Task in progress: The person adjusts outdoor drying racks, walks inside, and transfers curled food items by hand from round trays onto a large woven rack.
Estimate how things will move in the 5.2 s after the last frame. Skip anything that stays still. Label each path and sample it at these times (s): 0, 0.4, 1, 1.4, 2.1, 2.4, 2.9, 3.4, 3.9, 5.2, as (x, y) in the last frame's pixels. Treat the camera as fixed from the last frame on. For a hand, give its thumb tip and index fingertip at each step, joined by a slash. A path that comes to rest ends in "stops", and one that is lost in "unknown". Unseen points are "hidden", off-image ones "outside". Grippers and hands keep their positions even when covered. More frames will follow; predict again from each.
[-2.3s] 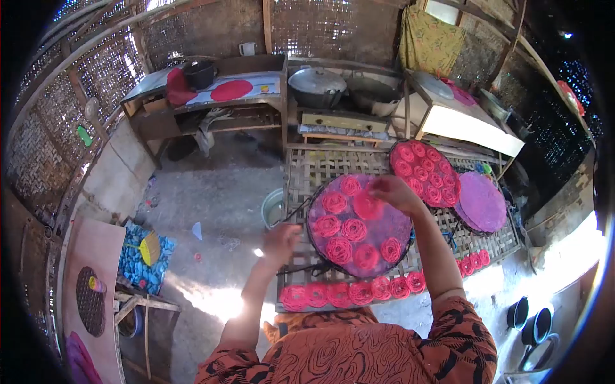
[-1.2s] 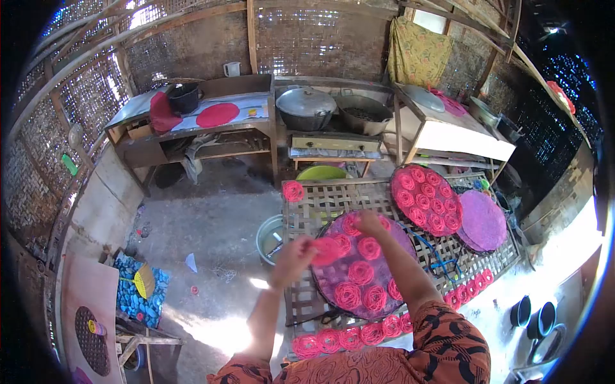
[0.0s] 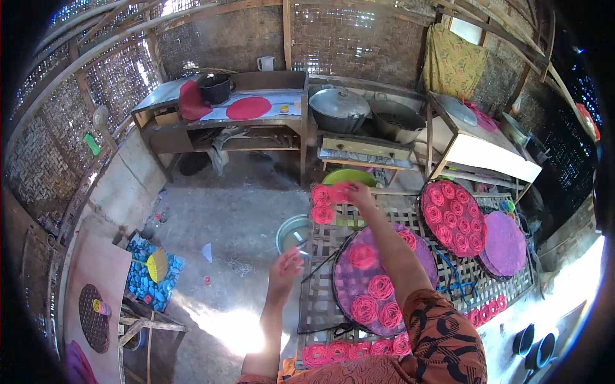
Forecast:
pink curled cracker: (362, 256) (361, 255) (361, 230) (339, 214) stops
pink curled cracker: (406, 240) (406, 240) (406, 240) (406, 240) (403, 240) (385, 214) (356, 195) stops
pink curled cracker: (394, 263) (394, 263) (394, 263) (394, 263) (394, 263) (394, 263) (394, 263) (385, 229) (357, 212) (357, 212)
pink curled cracker: (364, 309) (364, 309) (364, 309) (364, 309) (367, 311) (367, 310) (369, 311) (347, 306) (318, 271) (376, 197)
left hand: (297, 259)/(295, 250) (335, 272)/(336, 262) (275, 295)/(275, 288) (274, 300)/(274, 293) (370, 299)/(371, 286) (367, 302)/(363, 297) (372, 307)/(371, 302) (345, 302)/(346, 295) (310, 267)/(312, 261) (387, 287)/(384, 277)
right hand: (346, 190)/(345, 181) (367, 250)/(371, 244) (361, 229)/(361, 227) (349, 205)/(346, 204) (407, 237)/(412, 237) (387, 208)/(392, 204) (381, 238)/(380, 230) (385, 227)/(384, 224) (350, 237)/(344, 232) (418, 305)/(421, 297)

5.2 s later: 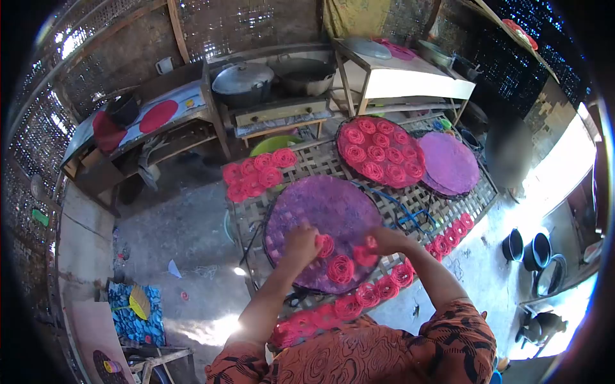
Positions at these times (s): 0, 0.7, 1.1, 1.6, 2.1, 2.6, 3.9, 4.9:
round tray with purple mesh: (323, 233) (323, 233) (323, 233) (323, 233) (323, 231) (295, 251) (453, 129) (449, 162)
pink curled cracker: (365, 253) (285, 173) stops
pink curled cracker: (324, 246) (265, 251) (309, 160) (301, 154) stops
pink curled cracker: (340, 270) (340, 270) (340, 270) (340, 270) (341, 250) (305, 170) hidden (306, 170)
left hand: (322, 244)/(315, 234) (259, 248)/(255, 242) (277, 244)/(265, 230) (268, 268)/(260, 257) (280, 270)/(267, 263) (249, 282)/(237, 274) (450, 181)/(433, 155) (339, 295)/(325, 285)
right hand: (366, 252)/(366, 243) (288, 176)/(287, 168) (307, 164)/(302, 155) (319, 196)/(316, 190) (343, 247)/(340, 236) (307, 165)/(308, 161) (511, 177)/(502, 167) (463, 176)/(465, 172)

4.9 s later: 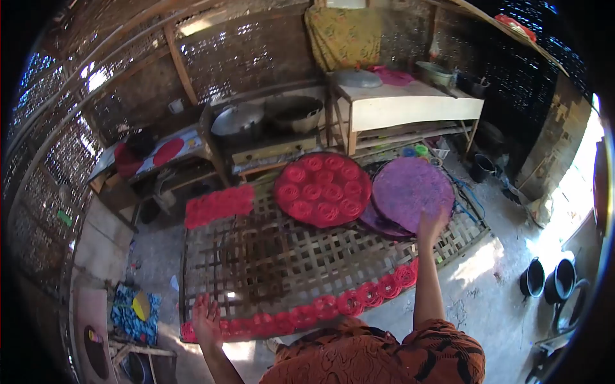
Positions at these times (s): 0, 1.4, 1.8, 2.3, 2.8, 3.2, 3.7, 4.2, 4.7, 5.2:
round tray with red mesh: (322, 189) (246, 264) (191, 282) (161, 303) (141, 274) (156, 270) (156, 267) (153, 269) (159, 268) (145, 261)
pink curled cracker: hidden (244, 247) (192, 258) (173, 254) (179, 235) stops
pink curled cracker: hidden (244, 287) (244, 287) (244, 287) (244, 287) (150, 273) (156, 255) (170, 249) stops
pink curled cracker: hidden (195, 275) (195, 275) (195, 275) (195, 275) (195, 275) (184, 271) (172, 266) (159, 259) (189, 268)
left hand: (201, 304)/(200, 295) (151, 272)/(168, 269) (123, 300)/(135, 292) (112, 319)/(120, 311) (97, 281)/(103, 277) (105, 270)/(111, 267) (107, 268)/(114, 266) (105, 270)/(111, 267) (107, 265)/(113, 264) (102, 263)/(107, 261)
right hand: (411, 212)/(420, 206) (249, 272)/(253, 254) (192, 257)/(189, 248) (171, 251)/(173, 242) (174, 230)/(179, 223) (145, 267)/(149, 262) (154, 249)/(158, 240) (170, 247)/(171, 240) (137, 252)/(141, 250) (179, 264)/(182, 261)

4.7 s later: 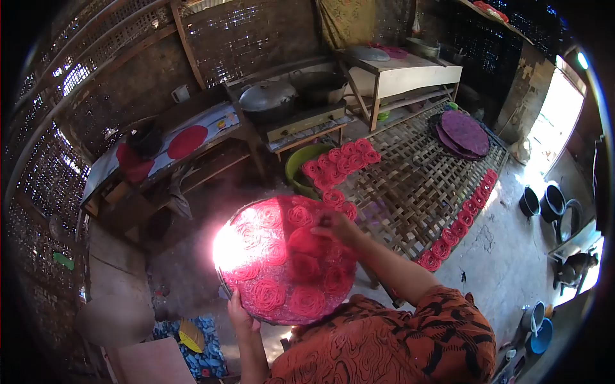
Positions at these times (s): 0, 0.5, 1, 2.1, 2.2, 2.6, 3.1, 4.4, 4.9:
round tray with red mesh: (285, 259) (257, 261) (287, 239) (301, 251) (306, 253) (271, 252) (318, 248) (311, 227) (321, 230)
pink curled cracker: (306, 240) (359, 228) (363, 226) (363, 226) (363, 226) (363, 226) hidden hidden hidden
pink curled cracker: (336, 278) (336, 278) (342, 258) hidden hidden hidden hidden hidden hidden
pink curled cracker: (300, 215) (300, 215) (300, 215) (318, 208) (327, 210) (363, 185) hidden hidden hidden
pink curled cracker: (270, 215) (270, 215) (270, 215) (270, 215) (270, 215) (286, 211) (309, 205) hidden hidden
pink curled cracker: (304, 268) (304, 268) (304, 268) (304, 268) (304, 268) (304, 268) (304, 268) (304, 268) (354, 234)
left hand: (233, 289)/(242, 281) (213, 292)/(220, 284) (237, 270)/(244, 264) (245, 278)/(253, 270) (247, 276)/(256, 269) (219, 279)/(227, 273) (256, 265)/(263, 260) (255, 252)/(262, 247) (266, 248)/(273, 243)
right hand: (315, 229)/(318, 224) (366, 220)/(365, 217) (336, 252)/(337, 242) (320, 206)/(310, 196) (323, 206)/(315, 197) (361, 183)/(359, 176) (325, 193)/(316, 184) (335, 226)/(331, 217) (344, 231)/(346, 225)

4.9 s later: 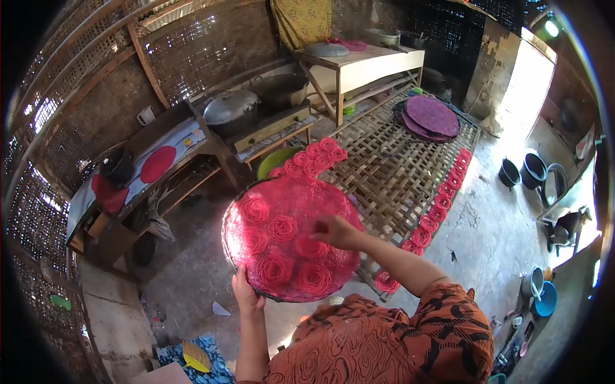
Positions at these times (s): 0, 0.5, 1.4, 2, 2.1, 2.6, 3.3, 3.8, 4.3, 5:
round tray with red mesh: (292, 238) (243, 226) (270, 227) (270, 230) (288, 229) (330, 232) (255, 249) (319, 263) (250, 259) (348, 265)
pink curled cracker: (311, 246) (348, 243) (350, 244) hidden hidden hidden hidden hidden hidden hidden
pink curled cracker: (313, 278) (313, 278) (341, 221) hidden hidden hidden hidden hidden hidden hidden
pink curled cracker: (275, 269) (275, 269) (275, 269) (275, 269) (275, 269) (320, 265) (366, 258) stops
pink curled cracker: (283, 228) (283, 228) (283, 228) (283, 228) (283, 228) (283, 228) (283, 228) (311, 264) (380, 239) hidden
pink curled cracker: (254, 208) (254, 208) (254, 208) (254, 208) (254, 208) (254, 208) (254, 208) (254, 208) (254, 208) (331, 245)
left hand: (241, 264)/(247, 258) (204, 265)/(208, 255) (224, 260)/(232, 253) (227, 265)/(231, 260) (241, 260)/(245, 255) (274, 253)/(283, 245) (205, 281)/(213, 274) (259, 280)/(266, 272) (201, 291)/(210, 285) (284, 274)/(289, 263)
right hand: (314, 237)/(316, 230) (356, 233)/(353, 229) (345, 223)/(342, 217) (348, 217)/(341, 207) (320, 237)/(308, 228) (309, 254)/(305, 246) (373, 249)/(368, 243) (317, 247)/(321, 240) (378, 227)/(375, 223) (325, 222)/(314, 209)

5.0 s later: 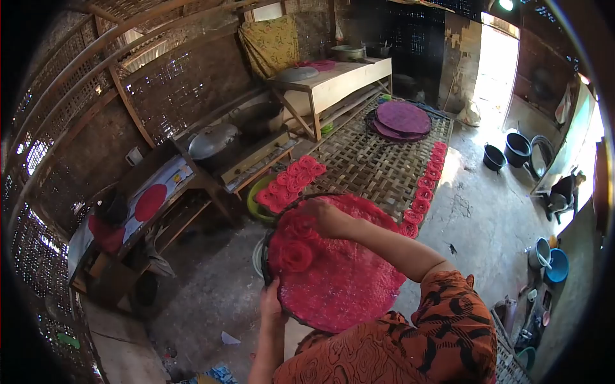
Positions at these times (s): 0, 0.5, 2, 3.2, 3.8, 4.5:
round tray with red mesh: (336, 262) (284, 263) (263, 263) (235, 265) (281, 270) (281, 270)
pink curled cracker: (300, 224) (349, 227) hidden hidden hidden hidden
left hand: (277, 278)/(281, 269) (233, 291)/(239, 288) (218, 300)/(226, 293) (196, 303)/(205, 294) (233, 306)/(241, 295) (244, 303)/(248, 294)
right hand: (308, 225)/(296, 214) (349, 241)/(346, 226) (360, 231)/(357, 224) (377, 244)/(375, 236) (329, 221)/(332, 217) (242, 290)/(246, 282)

